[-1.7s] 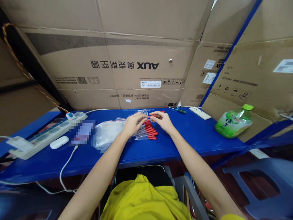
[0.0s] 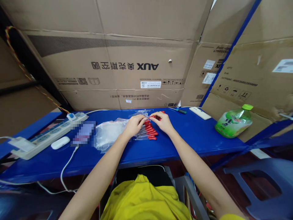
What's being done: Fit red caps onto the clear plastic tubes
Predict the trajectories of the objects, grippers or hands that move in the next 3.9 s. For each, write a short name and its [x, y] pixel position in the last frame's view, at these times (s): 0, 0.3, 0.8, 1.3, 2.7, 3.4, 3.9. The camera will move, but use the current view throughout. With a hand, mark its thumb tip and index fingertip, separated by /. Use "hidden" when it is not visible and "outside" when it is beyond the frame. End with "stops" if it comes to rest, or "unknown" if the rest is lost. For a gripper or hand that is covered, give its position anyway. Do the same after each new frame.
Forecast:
red rubber cap: [151, 118] [148, 120] [147, 121] stops
clear plastic tube: [142, 120] [141, 123] [139, 124] [140, 127] hidden hidden hidden
left hand: [146, 119]/[147, 122] [144, 121]/[144, 123] [143, 122]/[143, 122] [141, 121]/[142, 122] [139, 121]/[143, 120] [139, 117]/[139, 113] [141, 117]/[142, 118]
right hand: [149, 118]/[149, 118] [150, 120]/[148, 118] [151, 119]/[149, 118] [151, 121]/[149, 120] [153, 118]/[153, 118] [150, 117]/[149, 118] [162, 114]/[162, 113]

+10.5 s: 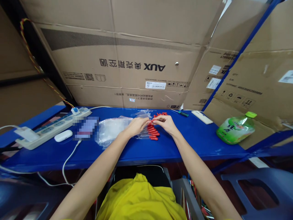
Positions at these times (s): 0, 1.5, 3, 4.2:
red rubber cap: hidden hidden [168, 118] [154, 119]
left hand: [150, 122]/[148, 125] [144, 122]/[143, 123] [143, 118]/[144, 119] [150, 120]/[149, 123]
right hand: [153, 122]/[153, 121] [152, 120]/[151, 120] [167, 121]/[166, 118] [152, 120]/[153, 120]

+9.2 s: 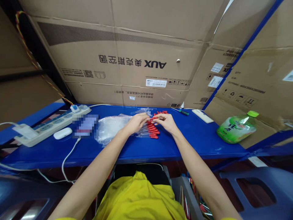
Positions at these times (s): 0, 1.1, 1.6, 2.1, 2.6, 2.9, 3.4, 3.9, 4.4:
left hand: [150, 118]/[150, 122] [150, 119]/[151, 122] [150, 119]/[150, 121] [150, 117]/[149, 121] [147, 120]/[147, 121] [141, 116]/[143, 117] [141, 119]/[142, 120] [140, 120]/[140, 121] [138, 120]/[140, 121]
right hand: [153, 120]/[153, 118] [153, 120]/[153, 119] [152, 120]/[152, 119] [152, 118]/[152, 116] [156, 116]/[154, 116] [165, 113]/[162, 113] [169, 115]/[166, 115] [173, 116]/[172, 112] [172, 119]/[170, 116]

